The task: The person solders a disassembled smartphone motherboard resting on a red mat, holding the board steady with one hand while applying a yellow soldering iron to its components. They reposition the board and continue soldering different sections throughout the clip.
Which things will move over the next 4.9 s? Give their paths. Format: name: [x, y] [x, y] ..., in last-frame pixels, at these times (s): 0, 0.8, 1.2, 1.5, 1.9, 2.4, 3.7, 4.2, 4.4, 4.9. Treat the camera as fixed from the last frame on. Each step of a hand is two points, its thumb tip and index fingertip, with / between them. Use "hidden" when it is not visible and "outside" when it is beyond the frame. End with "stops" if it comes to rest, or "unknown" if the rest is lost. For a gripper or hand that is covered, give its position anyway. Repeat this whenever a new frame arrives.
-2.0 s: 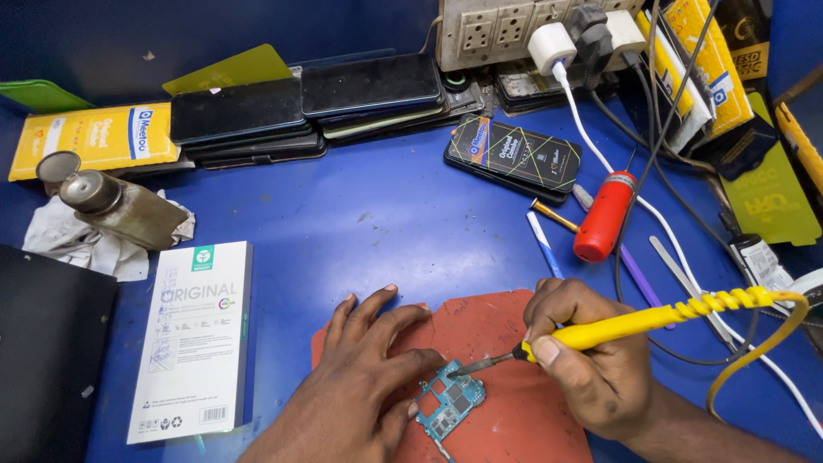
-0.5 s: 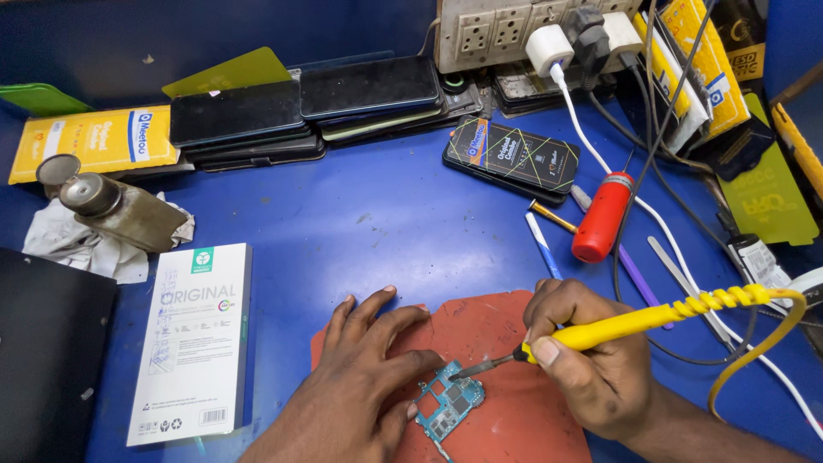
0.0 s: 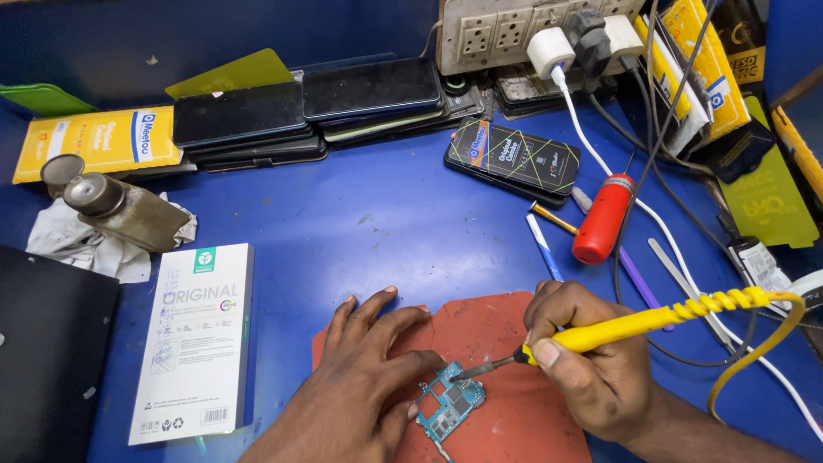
yellow soldering iron: [620, 327] [622, 326] [622, 326] [617, 327] [664, 288] [700, 284] [642, 292] [652, 343] [643, 349] [637, 351]
blue smartphone motherboard: [451, 404] [452, 403] [451, 403] [451, 403] [448, 403] [429, 375] [420, 380] [444, 377] [456, 379] [454, 371]
left hand: [404, 408]/[434, 371] [397, 406]/[434, 373] [398, 406]/[434, 370] [398, 405]/[433, 370] [415, 424]/[430, 357] [440, 429]/[402, 337] [440, 417]/[403, 358] [447, 434]/[428, 363] [463, 441]/[444, 358] [453, 425]/[429, 357]
right hand: [542, 347]/[540, 346] [544, 348]/[543, 345] [543, 347]/[542, 346] [542, 347]/[540, 344] [591, 301]/[588, 296] [622, 285]/[620, 277] [572, 303]/[571, 302] [591, 349]/[586, 338] [578, 357]/[576, 347] [565, 362]/[566, 353]

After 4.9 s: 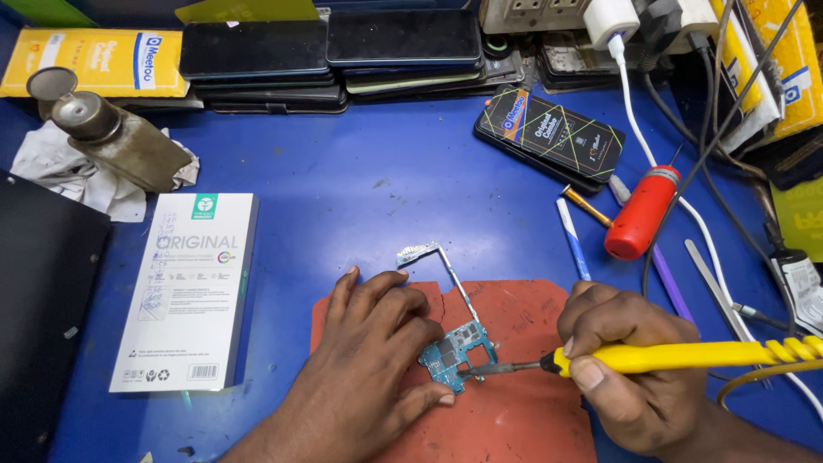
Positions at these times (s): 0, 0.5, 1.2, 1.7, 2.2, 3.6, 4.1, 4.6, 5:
left hand: [449, 407]/[432, 336] [434, 395]/[429, 343] stops
right hand: [580, 359]/[582, 350] [565, 362]/[568, 360] [562, 360]/[566, 355] [566, 360]/[569, 359] [563, 356]/[563, 351] stops

